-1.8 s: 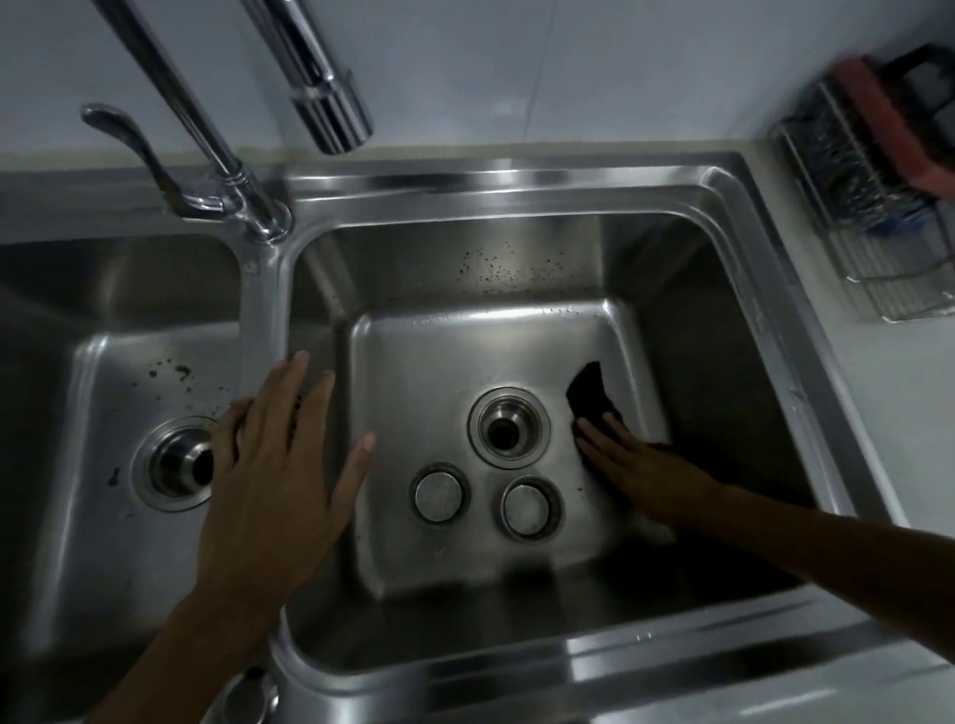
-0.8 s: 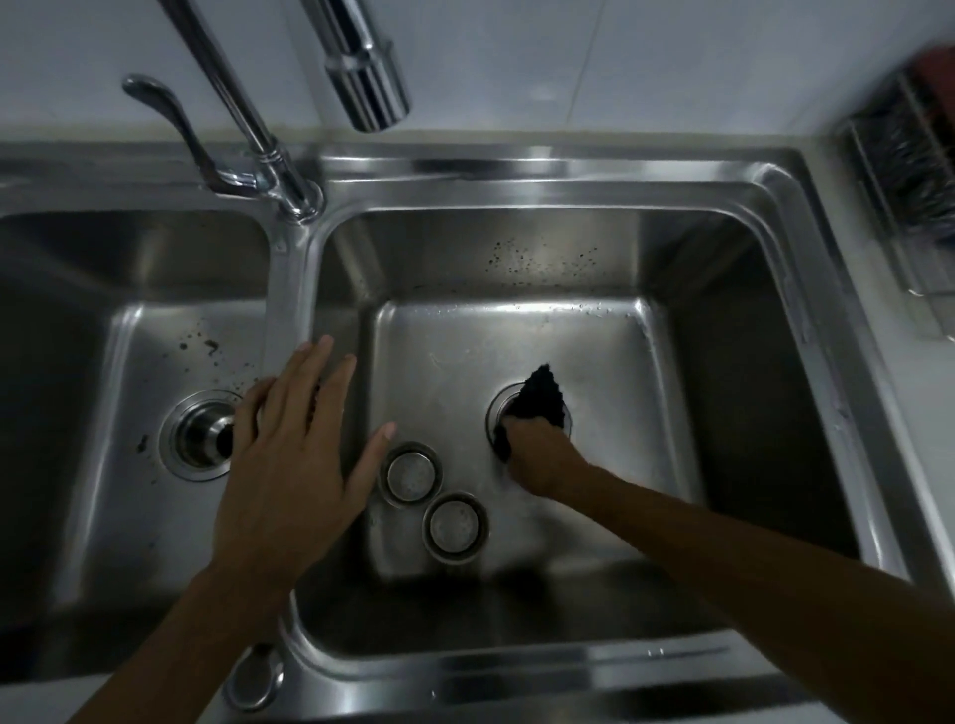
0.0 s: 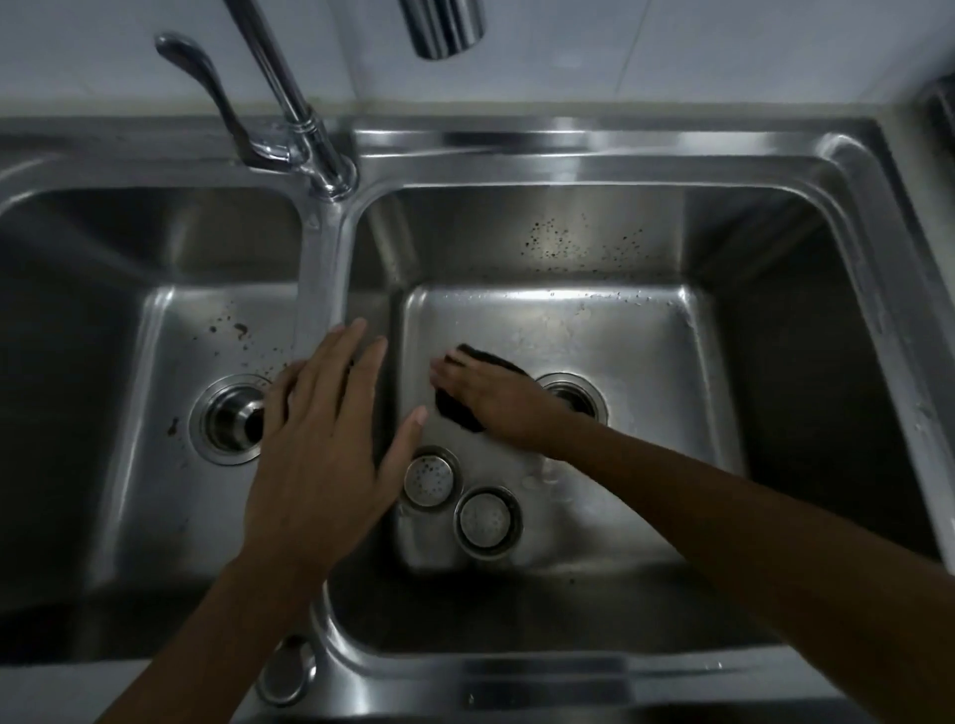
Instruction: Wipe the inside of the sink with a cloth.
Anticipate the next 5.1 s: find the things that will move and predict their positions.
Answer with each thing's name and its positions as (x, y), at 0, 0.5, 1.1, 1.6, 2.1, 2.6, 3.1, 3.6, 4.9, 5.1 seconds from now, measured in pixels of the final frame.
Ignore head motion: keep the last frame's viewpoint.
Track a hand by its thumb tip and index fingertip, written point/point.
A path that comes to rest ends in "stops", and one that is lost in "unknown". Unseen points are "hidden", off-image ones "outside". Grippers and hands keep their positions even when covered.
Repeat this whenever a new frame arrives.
black cloth: (475, 385) (671, 467) (550, 582) (235, 556) (243, 415) (348, 332) (251, 457) (336, 467) (337, 460) (310, 463)
left hand: (411, 408)/(365, 341) (417, 409)/(372, 345) (348, 588)/(288, 483) outside outside outside outside outside outside outside
right hand: (455, 402)/(441, 380) (681, 492)/(658, 422) (498, 680)/(438, 661) (75, 600)/(48, 568) (114, 378)/(145, 327) (255, 341)/(275, 296) (162, 483)/(140, 435) (255, 509)/(236, 462) (253, 432)/(259, 428) (227, 471)/(233, 445)

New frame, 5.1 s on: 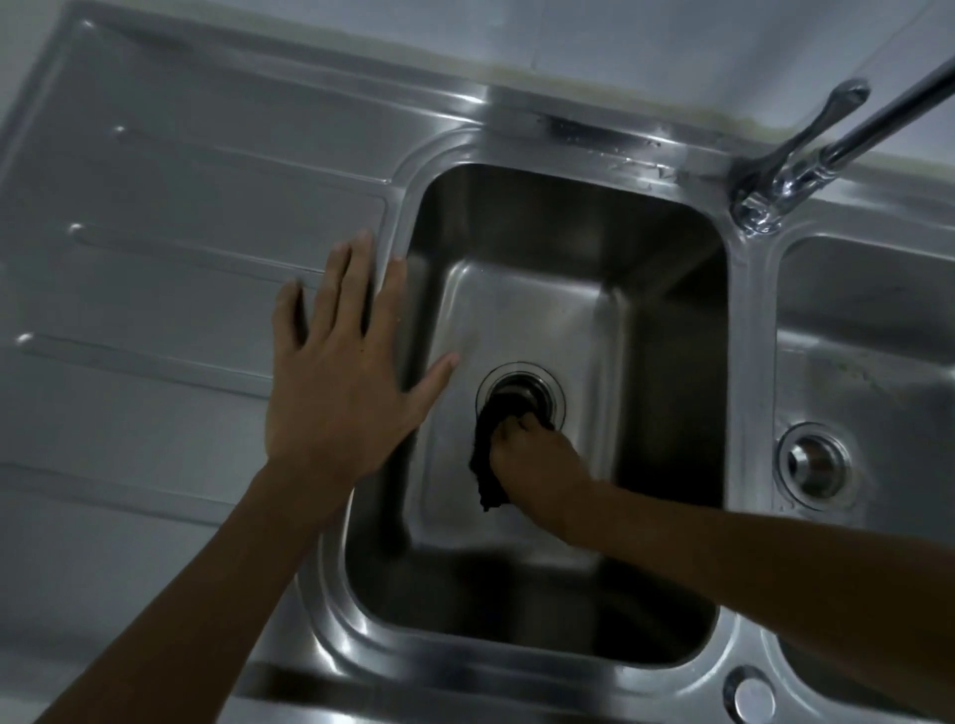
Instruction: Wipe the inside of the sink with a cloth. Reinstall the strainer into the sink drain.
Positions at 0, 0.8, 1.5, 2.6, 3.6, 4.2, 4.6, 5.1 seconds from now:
black cloth: (500, 445) (424, 517) (688, 548) outside outside hidden hidden hidden
round metal sink strainer: (781, 560) (781, 560) (781, 560) (781, 560) (839, 467) (810, 461) stops
round metal sink strainer: (731, 513) (731, 513) (731, 513) (731, 513) hidden hidden (732, 522) (814, 427)
left hand: (446, 352)/(387, 253) (440, 351)/(386, 254) (814, 581)/(751, 471) outside (859, 517)/(835, 431) (790, 560)/(756, 450) (742, 520)/(712, 495) (875, 494)/(802, 373)
right hand: (515, 458)/(507, 430) (438, 546)/(406, 521) (892, 718)/(839, 701) outside (858, 512)/(874, 439) (788, 542)/(789, 451) (735, 554)/(734, 490) (817, 501)/(823, 365)

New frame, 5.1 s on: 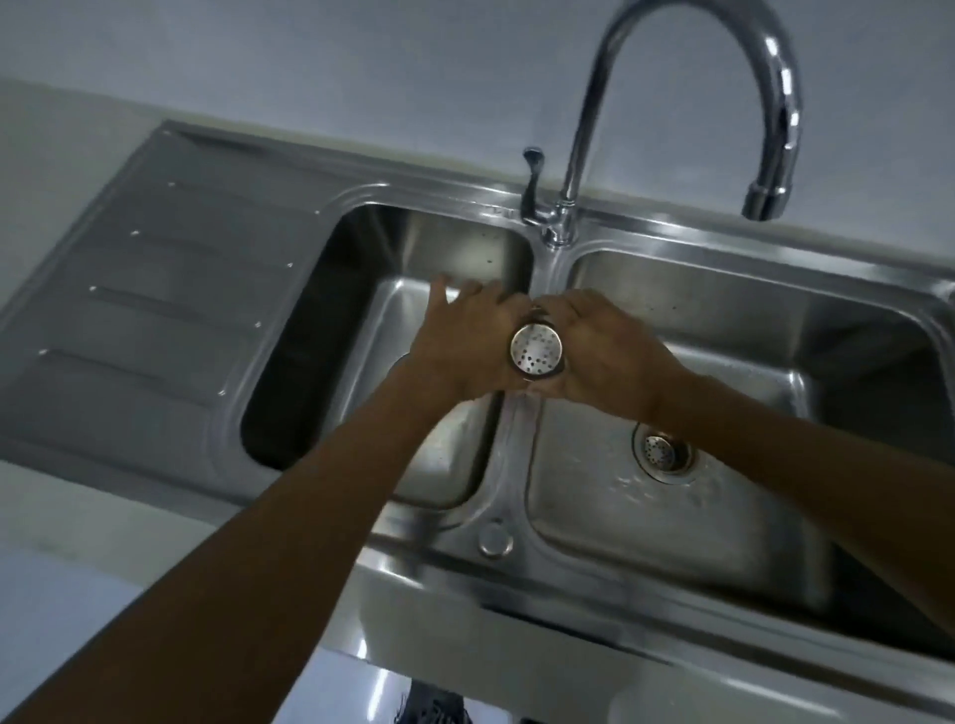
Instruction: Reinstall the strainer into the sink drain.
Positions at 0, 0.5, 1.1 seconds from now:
round metal sink strainer: (536, 349) (392, 367) (397, 372)
left hand: (552, 381)/(528, 316) (413, 398)/(407, 353) (407, 412)/(403, 351)
right hand: (530, 394)/(536, 308) (398, 405)/(412, 355) (406, 405)/(419, 356)

